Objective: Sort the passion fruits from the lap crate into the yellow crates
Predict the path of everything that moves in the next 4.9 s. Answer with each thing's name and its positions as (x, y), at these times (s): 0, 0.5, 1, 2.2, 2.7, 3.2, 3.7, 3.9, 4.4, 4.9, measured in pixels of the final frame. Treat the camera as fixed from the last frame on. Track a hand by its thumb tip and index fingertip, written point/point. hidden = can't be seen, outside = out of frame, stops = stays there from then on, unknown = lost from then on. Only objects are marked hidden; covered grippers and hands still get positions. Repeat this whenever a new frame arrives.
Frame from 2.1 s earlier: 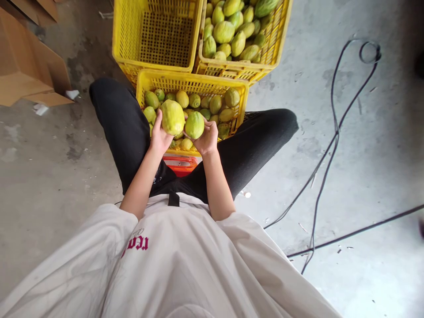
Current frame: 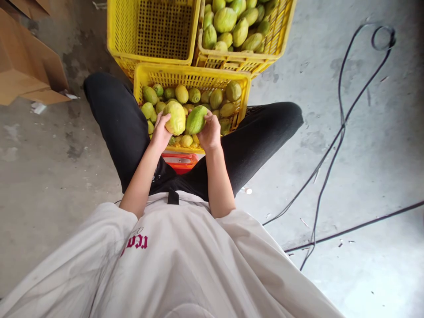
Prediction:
left hand: (165, 111)/(168, 103) (177, 109)/(173, 112) (175, 112)/(173, 110) (178, 112)/(173, 103) (185, 131)/(173, 102) (178, 127)/(172, 102) (188, 120)/(185, 99) (188, 127)/(173, 100) (190, 127)/(174, 107) (175, 110)/(174, 101)
right hand: (203, 108)/(198, 104) (189, 111)/(197, 116) unknown

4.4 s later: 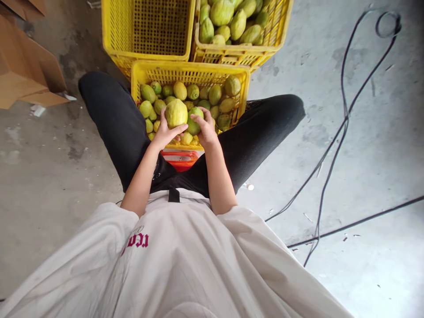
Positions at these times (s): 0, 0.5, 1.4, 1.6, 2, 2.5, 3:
large yellow-green fruit: (176, 114) (175, 112) (177, 124) (179, 128) (172, 129) (193, 52) (236, 31)
green fruit: (195, 120) (194, 118) (195, 116) (196, 127) (173, 12) (182, 33) (182, 33)
left hand: (188, 124)/(173, 105) (173, 107)/(172, 98) (180, 120)/(175, 114) (182, 128)/(172, 120) (172, 122)/(165, 121) (180, 38)/(183, 51) (191, 142)/(184, 141)
right hand: (188, 113)/(197, 109) (195, 107)/(196, 110) (198, 107)/(202, 104) (198, 117)/(200, 118) (201, 32)/(184, 25) (204, 107)/(208, 104) (198, 116)/(201, 113)

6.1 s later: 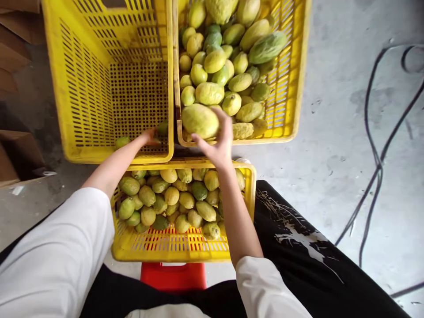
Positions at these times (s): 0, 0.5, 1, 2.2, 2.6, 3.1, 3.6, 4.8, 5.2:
large yellow-green fruit: (200, 121) (192, 86) (131, 108) stops
bumpy yellow fruit: hidden hidden hidden (146, 215) (132, 296) (151, 277) (147, 275) (149, 271) (146, 267)
smooth yellow fruit: hidden hidden hidden (203, 213) (204, 286) (201, 291) (182, 277) (187, 276) (184, 268)
left hand: (159, 139)/(153, 131) (186, 86)/(183, 72) (161, 197)/(160, 178) (157, 217)/(147, 204) (116, 285)/(139, 269) (128, 279)/(152, 248) (133, 263)/(148, 257) (135, 261)/(153, 242) (127, 255)/(152, 249)
right hand: (190, 136)/(204, 108) (171, 157)/(166, 151) (175, 177)/(171, 162) (194, 209)/(199, 199) (212, 291)/(197, 256) (208, 297)/(193, 267) (190, 277)/(180, 259) (193, 270)/(178, 257) (193, 262)/(178, 249)

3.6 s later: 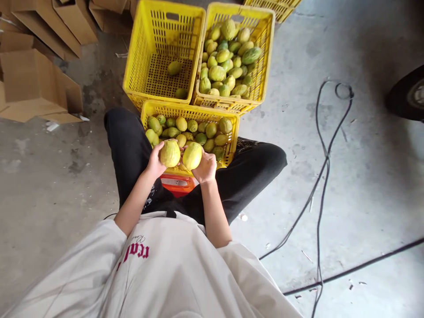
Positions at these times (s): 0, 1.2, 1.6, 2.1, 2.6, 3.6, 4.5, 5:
left hand: (164, 142)/(174, 138) (164, 143)/(177, 136) (161, 138)/(175, 140) (166, 139)/(177, 138) (159, 140)/(173, 136) (158, 135)/(173, 136) (163, 140)/(172, 138) (171, 144)/(174, 144)

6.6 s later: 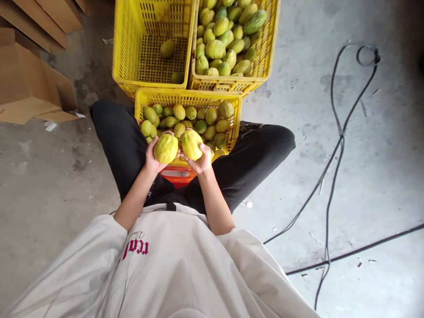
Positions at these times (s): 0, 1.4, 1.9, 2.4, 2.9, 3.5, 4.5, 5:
bumpy yellow fruit: (166, 148) (164, 145) (168, 138) (169, 141) (171, 141) (172, 142) (173, 143) (174, 145)
left hand: (156, 131)/(167, 129) (154, 127)/(165, 133) (155, 132)/(164, 120) (164, 131)/(168, 127) (168, 132)/(169, 126) (167, 136)/(167, 130) (166, 136)/(170, 133) (179, 138)/(173, 139)
right hand: (194, 134)/(188, 129) (197, 137)/(188, 132) (195, 132)/(191, 133) (194, 137)/(190, 130) (191, 137)/(193, 133) (192, 136)/(195, 132) (189, 134)/(191, 135) (185, 137)/(190, 137)

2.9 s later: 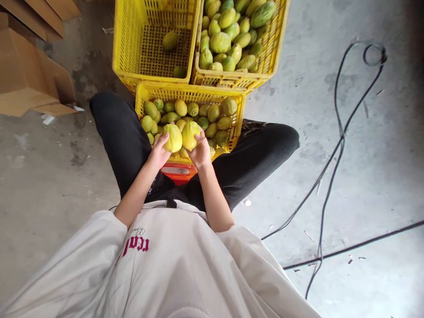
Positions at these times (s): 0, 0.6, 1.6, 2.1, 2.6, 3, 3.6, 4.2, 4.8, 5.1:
left hand: (170, 128)/(171, 122) (168, 132)/(169, 126) (168, 132)/(172, 130) (181, 135)/(175, 135) (168, 131)/(167, 134) (174, 134)/(171, 132) (171, 134)/(169, 131) (187, 146)/(175, 135) (181, 136)/(175, 134) (180, 138)/(174, 135)

